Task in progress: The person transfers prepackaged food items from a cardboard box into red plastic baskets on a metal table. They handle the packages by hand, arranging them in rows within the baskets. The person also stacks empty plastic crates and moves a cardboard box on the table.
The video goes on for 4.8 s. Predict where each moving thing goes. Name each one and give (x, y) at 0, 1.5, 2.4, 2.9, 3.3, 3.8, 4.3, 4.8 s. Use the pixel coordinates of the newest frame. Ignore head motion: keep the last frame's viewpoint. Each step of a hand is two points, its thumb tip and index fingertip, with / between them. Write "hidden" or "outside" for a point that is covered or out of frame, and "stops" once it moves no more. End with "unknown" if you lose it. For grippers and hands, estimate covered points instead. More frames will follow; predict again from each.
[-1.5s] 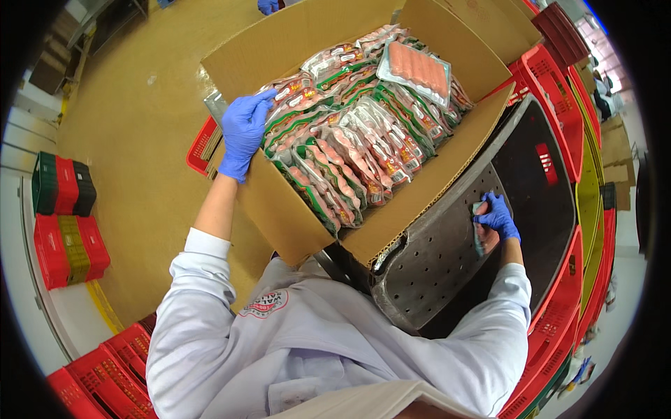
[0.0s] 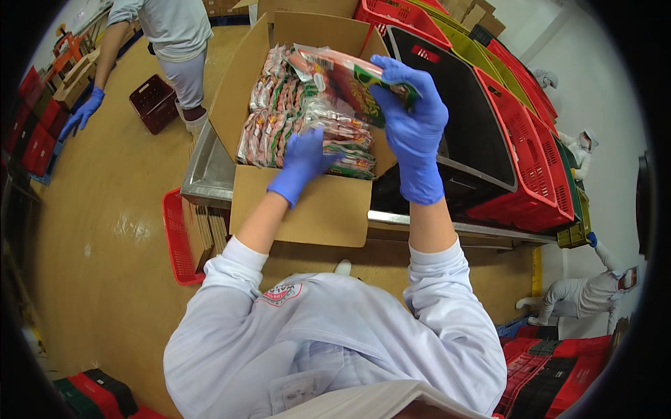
large black perforated crate: (446, 126) (446, 126) (447, 269) (392, 343) (343, 340) (299, 330) (293, 334) (210, 352)
left hand: (337, 156)/(324, 131) (350, 77)/(346, 65) (437, 185)/(447, 139) (333, 281)/(352, 264) (262, 310)/(268, 302) (211, 313)/(215, 305) (190, 306)/(193, 305) (142, 295)/(145, 295)
right hand: (370, 86)/(379, 73) (462, 174)/(482, 157) (423, 356)/(432, 348) (399, 401)/(398, 403) (400, 387)/(400, 387) (377, 382)/(383, 379) (342, 403)/(352, 401) outside

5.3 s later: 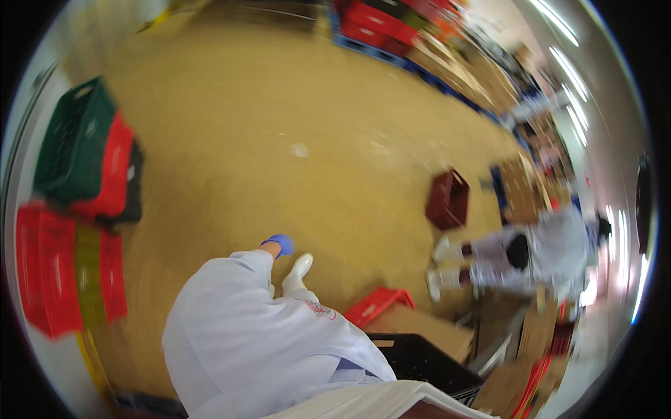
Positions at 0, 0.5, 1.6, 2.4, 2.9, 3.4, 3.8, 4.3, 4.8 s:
large black perforated crate: (425, 367) (360, 155) (18, 256) hidden (19, 272) stops
left hand: (289, 249)/(286, 250) (231, 196)/(226, 200) (19, 250)/(36, 292) unknown
right hand: (451, 387)/(455, 388) (368, 166)/(369, 157) (23, 172)/(20, 171) unknown

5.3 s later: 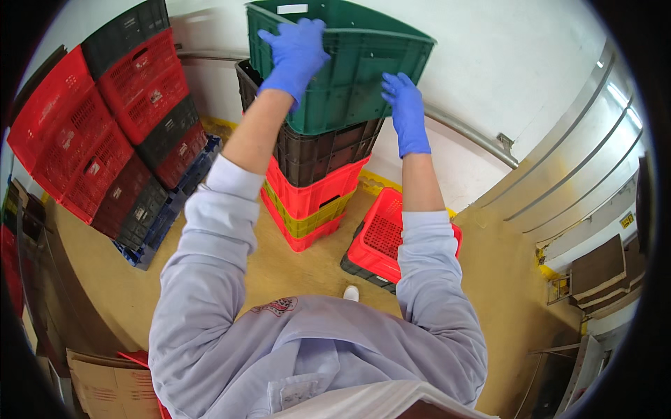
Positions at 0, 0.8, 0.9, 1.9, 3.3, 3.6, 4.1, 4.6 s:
green plastic crate: (338, 63) (328, 83) (336, 84) (331, 65) stops
red plastic basket: (393, 236) (393, 236) (393, 236) (399, 251) outside outside (295, 11) (295, 11)
left hand: (324, 54)/(316, 26) (320, 36)/(333, 24) (314, 33)/(331, 20) unknown
right hand: (390, 73)/(393, 71) (351, 124)/(369, 97) (367, 122)/(378, 98) (446, 269)/(445, 267) outside outside (469, 157)/(470, 156) (433, 273)/(434, 277)

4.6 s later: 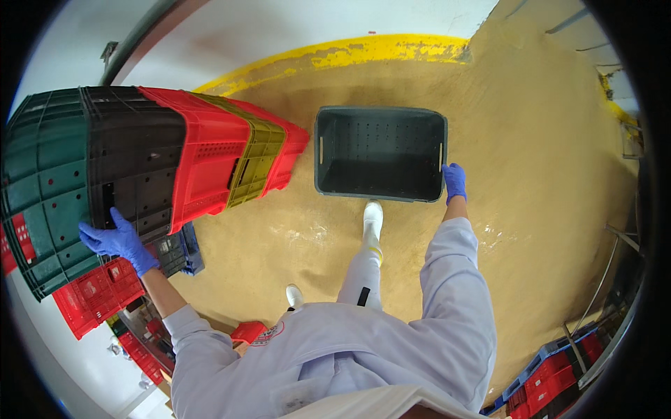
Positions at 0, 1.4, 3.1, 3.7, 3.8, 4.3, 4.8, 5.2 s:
dark grey plastic crate: (381, 153) (432, 164) hidden hidden hidden hidden hidden hidden
left hand: (112, 204)/(81, 221) (136, 226)/(113, 211) (198, 328)/(195, 324) (181, 349)/(184, 349) (182, 354)/(186, 351) (132, 339)/(122, 341) (139, 343)/(128, 345) (184, 374)/(183, 386)
right hand: (444, 165)/(450, 166) (461, 168)/(461, 173) (19, 237)/(11, 240) (194, 396)/(196, 402) (200, 401)/(201, 410) (162, 348)/(157, 348) (160, 329)/(152, 325) (155, 326)/(150, 325)

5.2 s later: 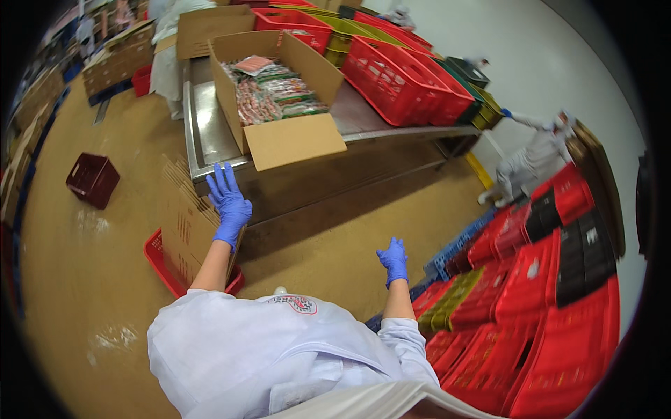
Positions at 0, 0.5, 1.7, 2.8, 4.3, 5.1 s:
folding cardboard box with red print: (191, 225) (191, 225) (191, 225) (164, 224) (325, 90) (347, 133)
left hand: (243, 203)/(226, 165) (251, 159)/(217, 147) (142, 167)/(126, 170) (172, 238)/(170, 241) (309, 150)/(291, 151) (357, 189)/(335, 200)
right hand: (376, 251)/(393, 234) (336, 147)/(353, 123) (243, 96)/(250, 80) (315, 109)/(317, 95) (330, 97)/(335, 54) (367, 150)/(361, 140)

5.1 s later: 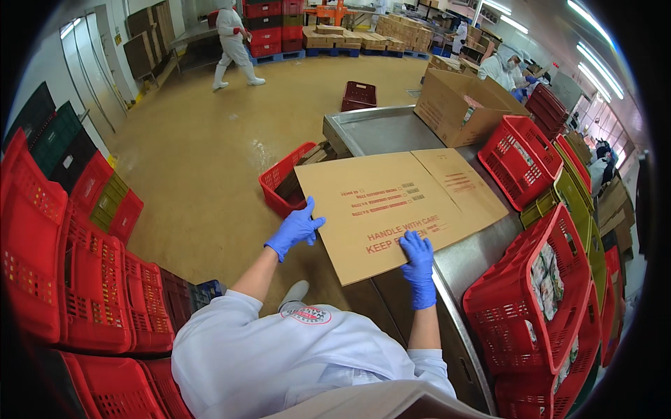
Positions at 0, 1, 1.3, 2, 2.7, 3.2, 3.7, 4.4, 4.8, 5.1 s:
folding cardboard box with red print: (398, 209) (416, 125) (435, 147) (414, 137) (453, 171) (457, 161) (436, 150) (462, 214) (443, 228) (427, 236)
left hand: (324, 220)/(313, 203) (371, 54)/(385, 84) (412, 62)/(411, 61) (418, 152)/(406, 151) (500, 107)/(517, 77) (433, 148)/(439, 144) (385, 52)/(371, 36) (461, 165)/(438, 126) (500, 184)/(475, 159) (514, 197)/(489, 178)
right hand: (401, 261)/(403, 238) (439, 179)/(478, 189) (467, 161)/(493, 181) (483, 136)/(482, 146) (434, 159)/(443, 178) (444, 116)/(450, 137) (418, 120)/(430, 95) (418, 414)/(425, 412) outside outside

